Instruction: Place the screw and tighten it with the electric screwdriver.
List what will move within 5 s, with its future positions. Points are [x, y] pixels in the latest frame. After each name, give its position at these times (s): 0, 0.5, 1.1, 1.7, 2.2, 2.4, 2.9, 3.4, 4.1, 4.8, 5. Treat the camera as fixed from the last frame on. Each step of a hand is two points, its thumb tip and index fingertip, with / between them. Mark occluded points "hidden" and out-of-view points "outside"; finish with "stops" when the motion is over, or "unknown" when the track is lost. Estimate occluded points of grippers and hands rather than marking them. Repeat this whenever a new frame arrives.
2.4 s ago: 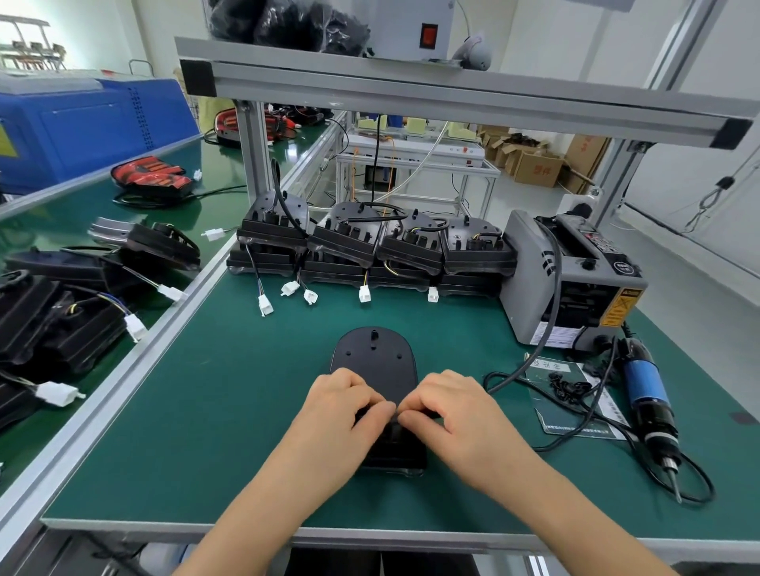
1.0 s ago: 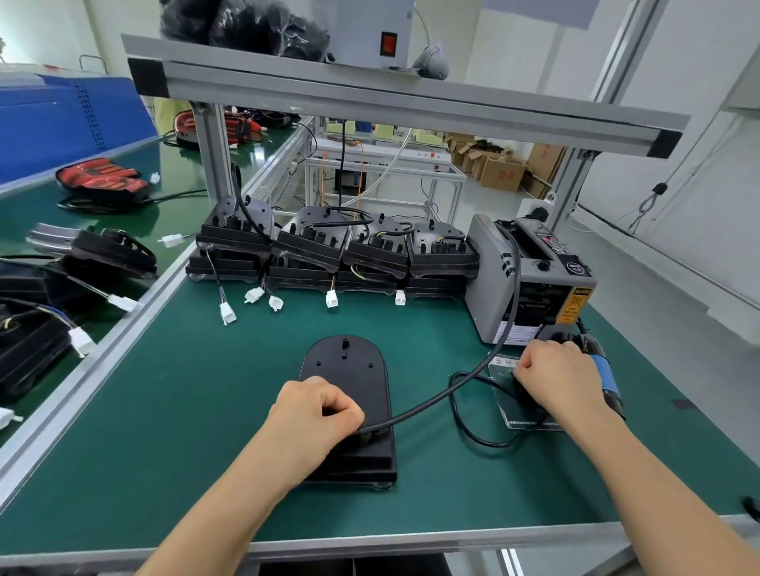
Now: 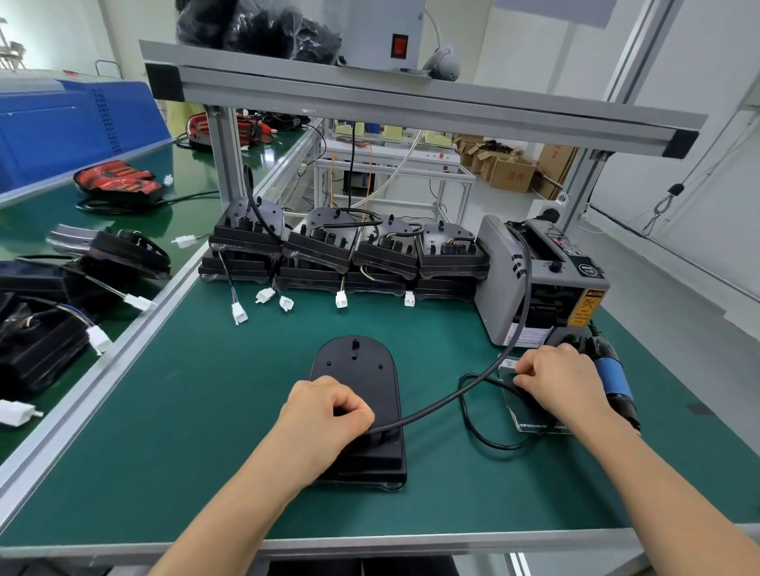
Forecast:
small black screw: hidden [434, 403] [373, 417] [369, 419] [368, 429] [367, 430] [369, 429] [364, 430] stops
left hand: [366, 412]/[370, 430] [365, 408]/[368, 426] [361, 407]/[364, 427] [364, 415]/[388, 416] [350, 443]/[358, 437] [350, 444]/[356, 436] [346, 444]/[352, 444] [349, 439]/[352, 442] [348, 455]/[350, 454] [333, 468]/[351, 457] [330, 469]/[350, 457]
right hand: [513, 369]/[513, 368] [430, 403]/[437, 413] [368, 413]/[377, 421] [360, 416]/[373, 425] [361, 426]/[370, 428] [359, 427]/[368, 427] [362, 426]/[369, 426] [353, 428]/[362, 421] [355, 428]/[360, 423] [357, 418]/[359, 420] [355, 417]/[356, 420]

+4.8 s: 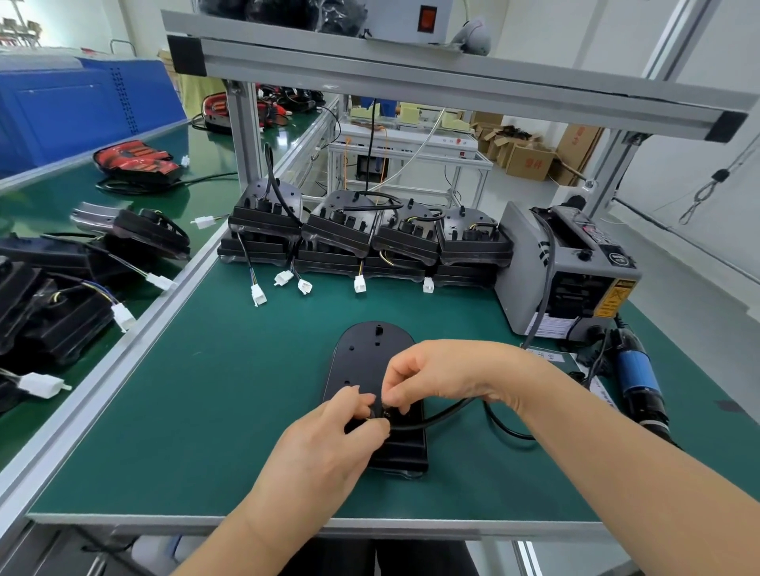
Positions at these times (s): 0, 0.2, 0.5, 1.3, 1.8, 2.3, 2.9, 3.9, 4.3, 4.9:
blue and black electric screwdriver: [639, 385] [639, 385] [639, 385] [708, 350] [544, 282] [451, 268] [445, 274] [434, 277] stops
right hand: [380, 402]/[382, 405] [379, 401]/[380, 404] [588, 279]/[587, 301] [677, 325]/[662, 342] [525, 247]/[527, 254] [422, 245]/[438, 245] [416, 252]/[432, 250] [405, 257]/[419, 253] [403, 265]/[418, 257] [400, 263]/[418, 257]

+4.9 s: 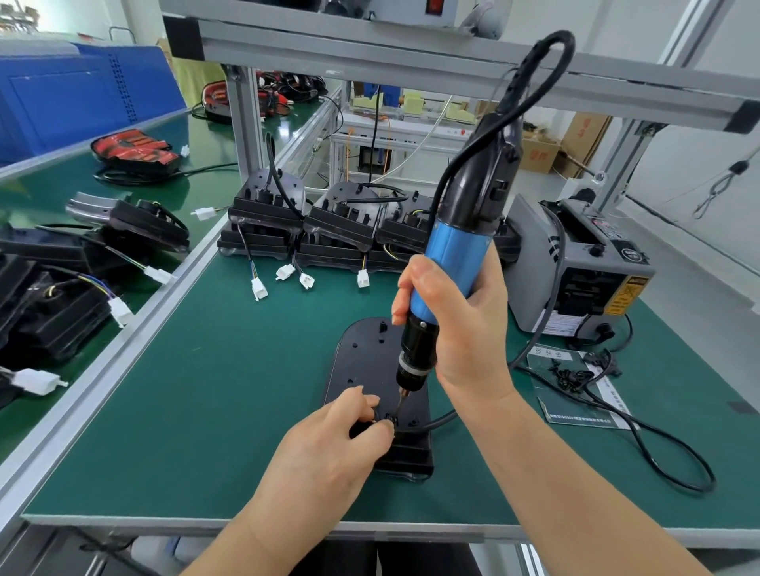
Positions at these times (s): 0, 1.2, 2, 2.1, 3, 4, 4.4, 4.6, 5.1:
blue and black electric screwdriver: [446, 279] [646, 391] [655, 391] stops
left hand: [352, 455]/[375, 440] [375, 430]/[383, 433] [376, 431]/[384, 433] [376, 433]/[385, 435] [373, 433]/[376, 440] [329, 388]/[332, 360] [332, 393]/[335, 360] [333, 394]/[336, 360] [309, 429]/[342, 394]
right hand: [408, 259]/[426, 253] [613, 369]/[646, 368] [633, 311]/[630, 320] [603, 298]/[604, 305] [590, 293]/[602, 294] [352, 365]/[362, 369] [352, 372]/[363, 380] stops

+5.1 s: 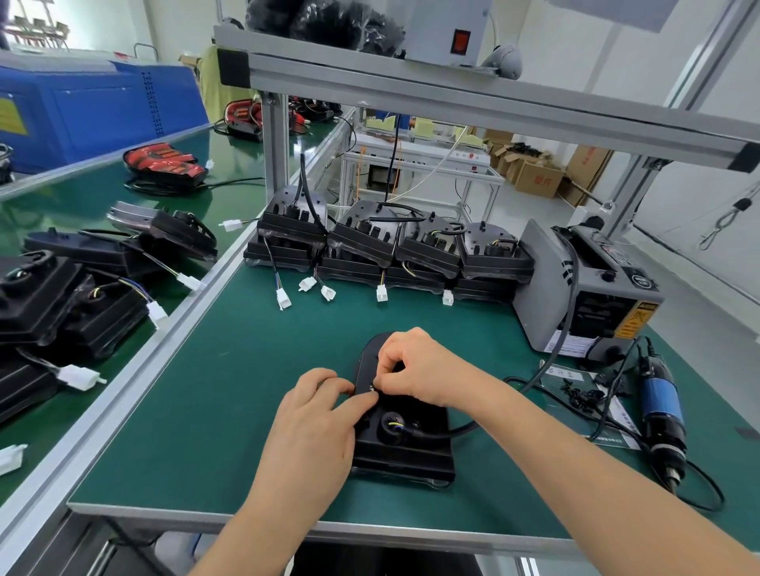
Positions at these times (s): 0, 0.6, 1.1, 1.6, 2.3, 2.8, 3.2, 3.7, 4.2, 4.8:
black plastic base with cable: [398, 409] [399, 407] [399, 405] [400, 405] [408, 399] [414, 396] [413, 397] [406, 396] [411, 392] [420, 382]
left hand: [335, 435]/[367, 403] [315, 441]/[365, 392] [315, 442]/[373, 387] [310, 443]/[376, 387] [314, 444]/[381, 389] [321, 431]/[386, 385] [302, 289]/[236, 257] [307, 356]/[307, 326] [354, 382]/[353, 403] [403, 392]/[386, 371]
right hand: [375, 380]/[386, 390] [429, 370]/[396, 369] [427, 372]/[392, 367] [567, 304]/[587, 292] [572, 247]/[569, 234] [546, 219]/[540, 185] [494, 284]/[467, 277] [445, 329]/[425, 328] [428, 364]/[430, 352] [435, 348]/[431, 339]

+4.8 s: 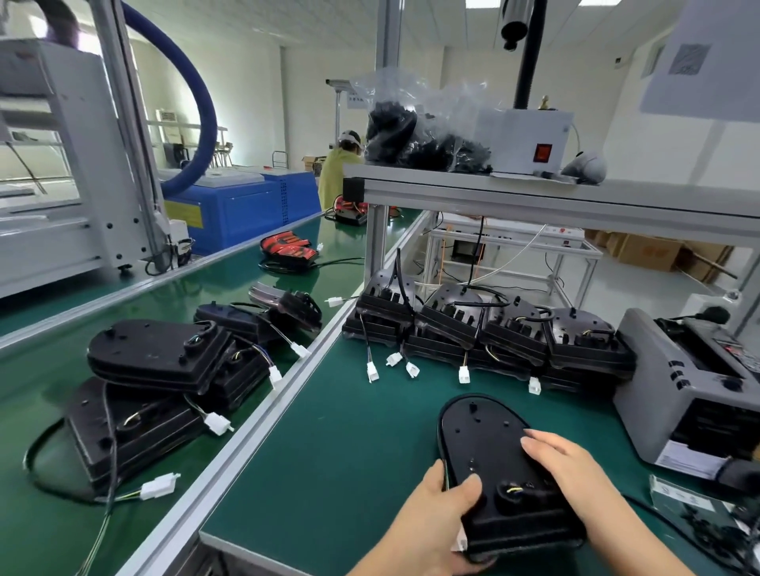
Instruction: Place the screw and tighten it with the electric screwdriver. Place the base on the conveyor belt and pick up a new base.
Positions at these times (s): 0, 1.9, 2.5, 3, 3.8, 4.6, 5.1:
black plastic base with cable: [501, 475] hidden [257, 290] stops
black plastic base with cable: [587, 342] [587, 342] [587, 342] [588, 339] [528, 414] [494, 500] [501, 505]

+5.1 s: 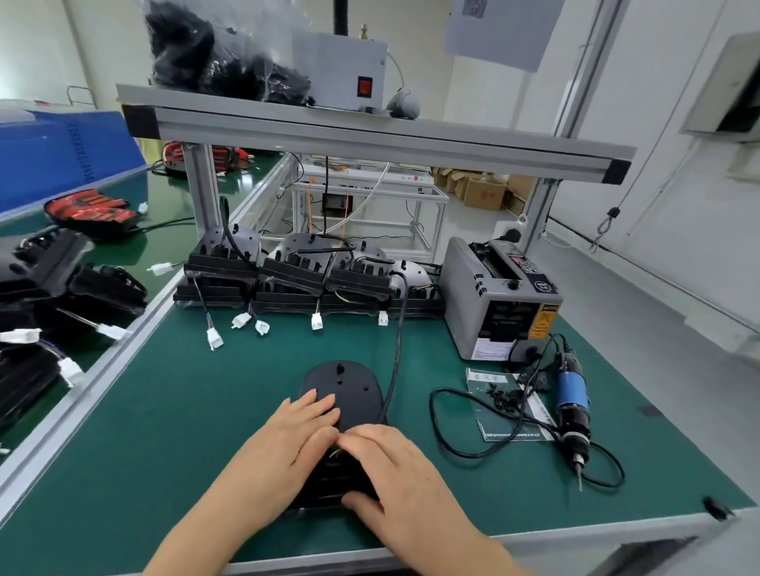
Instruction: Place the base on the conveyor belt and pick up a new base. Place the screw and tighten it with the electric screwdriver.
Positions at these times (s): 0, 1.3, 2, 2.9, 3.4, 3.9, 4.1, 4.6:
small black cable clamp: hidden hidden [381, 417] [376, 423] [363, 441] [356, 443] [355, 442] [361, 426]
left hand: [327, 426]/[346, 398] [326, 423]/[345, 397] [376, 423]/[387, 413] [373, 430]/[373, 431] [356, 439]/[359, 442] [351, 445]/[353, 444] [352, 445]/[356, 446] [363, 428]/[359, 430]
right hand: [345, 499]/[335, 439] [511, 362]/[516, 369] [383, 418]/[375, 423] [377, 427]/[383, 435] [370, 448]/[380, 455] [354, 449]/[374, 456] [353, 444]/[373, 437] [349, 450]/[359, 429]

